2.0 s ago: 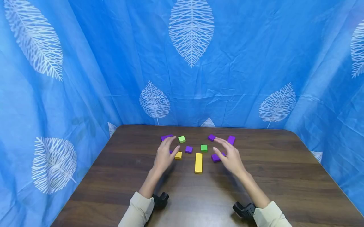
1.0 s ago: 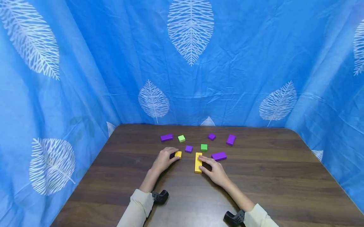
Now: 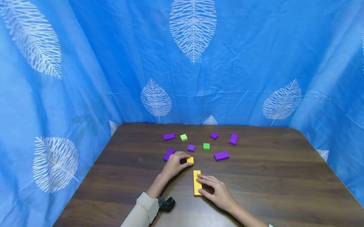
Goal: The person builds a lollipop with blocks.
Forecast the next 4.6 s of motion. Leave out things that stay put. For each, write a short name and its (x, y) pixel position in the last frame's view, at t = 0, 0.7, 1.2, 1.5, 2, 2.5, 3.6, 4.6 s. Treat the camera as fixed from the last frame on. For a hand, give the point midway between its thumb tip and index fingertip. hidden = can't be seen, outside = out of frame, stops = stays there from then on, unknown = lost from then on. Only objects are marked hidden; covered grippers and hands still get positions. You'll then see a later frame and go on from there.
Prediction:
left hand: (193, 161) (193, 160) (196, 163) (197, 163) (197, 163) (197, 163) (169, 151) (172, 157)

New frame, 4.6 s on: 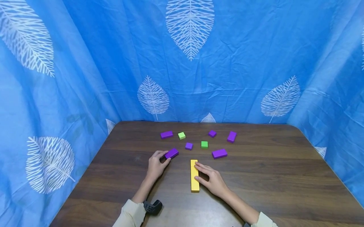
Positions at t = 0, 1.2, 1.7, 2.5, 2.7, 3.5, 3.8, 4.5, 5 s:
purple rectangular block: (172, 154) (184, 155) (192, 155) stops
left hand: (170, 155) (182, 155) (189, 155) stops

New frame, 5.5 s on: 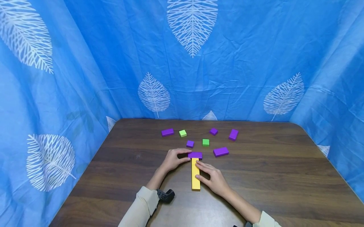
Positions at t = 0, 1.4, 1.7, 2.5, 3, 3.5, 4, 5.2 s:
small purple square block: (190, 144) (190, 144) (191, 144) (190, 146) (189, 147) (196, 148) stops
left hand: (192, 155) (190, 140) (191, 143) (190, 146) (190, 145) (196, 146) stops

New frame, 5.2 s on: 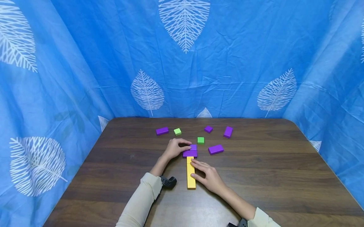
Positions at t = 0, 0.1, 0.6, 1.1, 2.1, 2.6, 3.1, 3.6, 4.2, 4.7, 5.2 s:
light green square block: (177, 132) (177, 132) (177, 132) (178, 131) (185, 144) (185, 145) stops
left hand: (192, 146) (192, 145) (181, 131) (179, 129) (186, 143) stops

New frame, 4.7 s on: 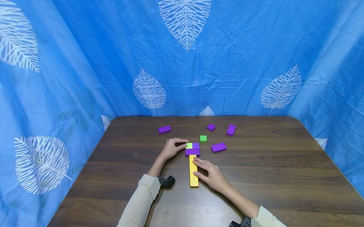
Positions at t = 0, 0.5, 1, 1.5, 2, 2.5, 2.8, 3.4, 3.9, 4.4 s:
purple rectangular block: (164, 129) (164, 129) (164, 129) (165, 130) (166, 131) (173, 137) (174, 139) (174, 139) (175, 140) (180, 146)

